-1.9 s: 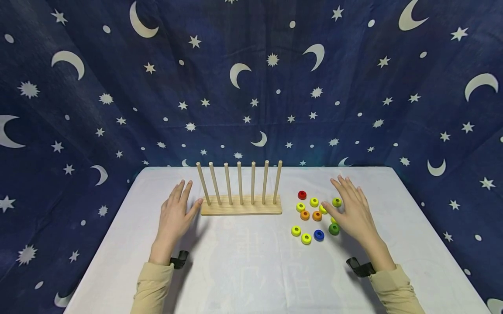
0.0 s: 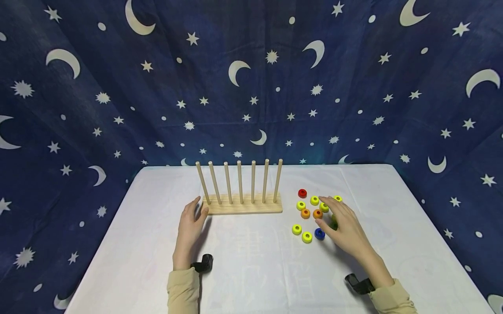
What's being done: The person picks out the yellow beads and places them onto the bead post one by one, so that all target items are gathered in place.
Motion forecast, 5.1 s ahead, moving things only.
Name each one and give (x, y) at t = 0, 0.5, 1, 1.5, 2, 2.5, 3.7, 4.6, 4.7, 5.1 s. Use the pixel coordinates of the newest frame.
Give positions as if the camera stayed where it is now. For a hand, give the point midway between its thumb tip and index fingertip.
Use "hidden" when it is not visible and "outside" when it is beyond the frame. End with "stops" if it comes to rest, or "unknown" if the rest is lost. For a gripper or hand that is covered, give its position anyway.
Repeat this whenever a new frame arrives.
yellow bead: (307, 236) (307, 236) (307, 236) (307, 236) (307, 236) (307, 237) (308, 226) (306, 213) (305, 212) (303, 207)
right hand: (320, 211) (317, 214) (311, 223) (308, 234) (308, 238) (307, 239) (308, 228) (306, 215) (306, 213) (304, 209)

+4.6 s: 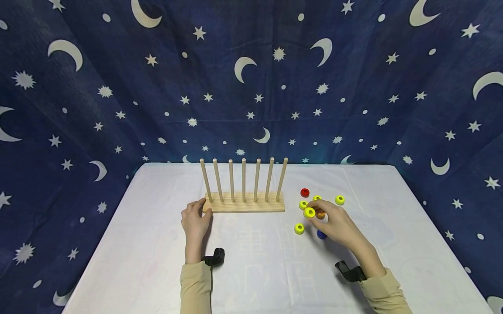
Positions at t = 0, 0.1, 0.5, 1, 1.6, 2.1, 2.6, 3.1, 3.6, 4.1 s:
yellow bead: (310, 213) (309, 211) (307, 206) (305, 199) (301, 190) (299, 180) (295, 172) (291, 163) (289, 159) (288, 158)
right hand: (310, 214) (310, 213) (308, 209) (305, 201) (301, 192) (299, 182) (295, 173) (291, 163) (289, 160) (288, 159)

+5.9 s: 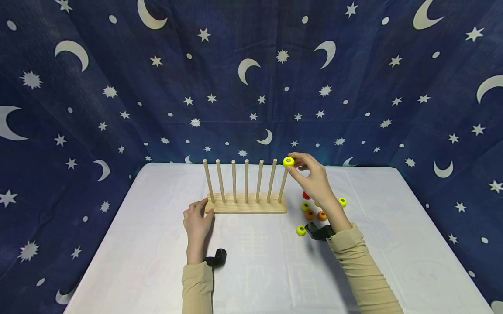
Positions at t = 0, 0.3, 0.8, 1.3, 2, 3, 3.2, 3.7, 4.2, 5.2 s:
yellow bead: (288, 162) (288, 162) (280, 201) stops
right hand: (290, 162) (290, 162) (291, 163) (296, 173) (302, 188) (306, 211) (305, 216) (304, 226) (304, 230) (303, 233)

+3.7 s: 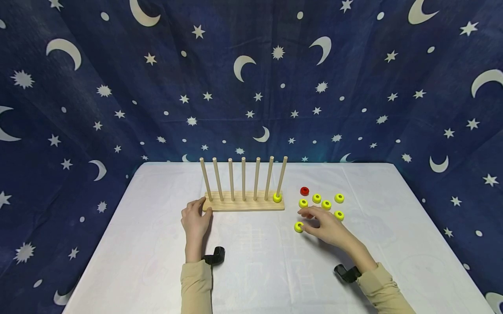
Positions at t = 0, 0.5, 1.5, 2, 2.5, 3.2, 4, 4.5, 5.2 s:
yellow bead: (299, 227) (299, 227) (299, 227) (299, 226) (300, 227) (301, 224) (301, 217) (301, 211) (300, 205)
right hand: (302, 222) (302, 227) (301, 229) (301, 229) (301, 230) (301, 226) (302, 218) (302, 214) (301, 206)

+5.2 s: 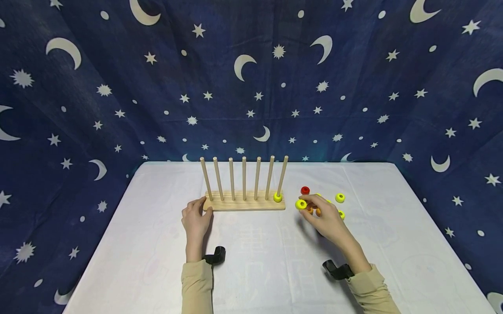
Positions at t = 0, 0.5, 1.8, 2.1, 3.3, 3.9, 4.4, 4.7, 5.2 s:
yellow bead: (301, 205) (300, 200) (297, 182) (295, 177) (289, 159) (288, 156) (287, 156) (286, 158) (285, 161)
right hand: (302, 206) (300, 201) (298, 184) (296, 178) (290, 160) stops

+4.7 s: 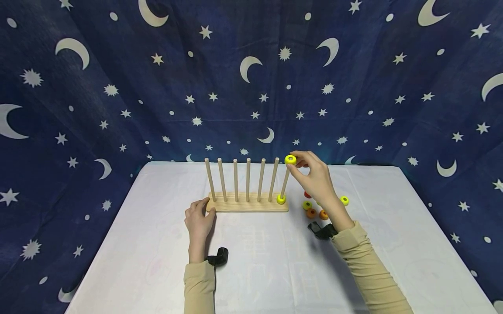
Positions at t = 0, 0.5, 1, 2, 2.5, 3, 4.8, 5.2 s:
yellow bead: (291, 160) (290, 163) (282, 196) stops
right hand: (291, 160) (292, 162) (295, 165) (310, 179) (322, 187) (333, 195) (349, 219) (347, 219)

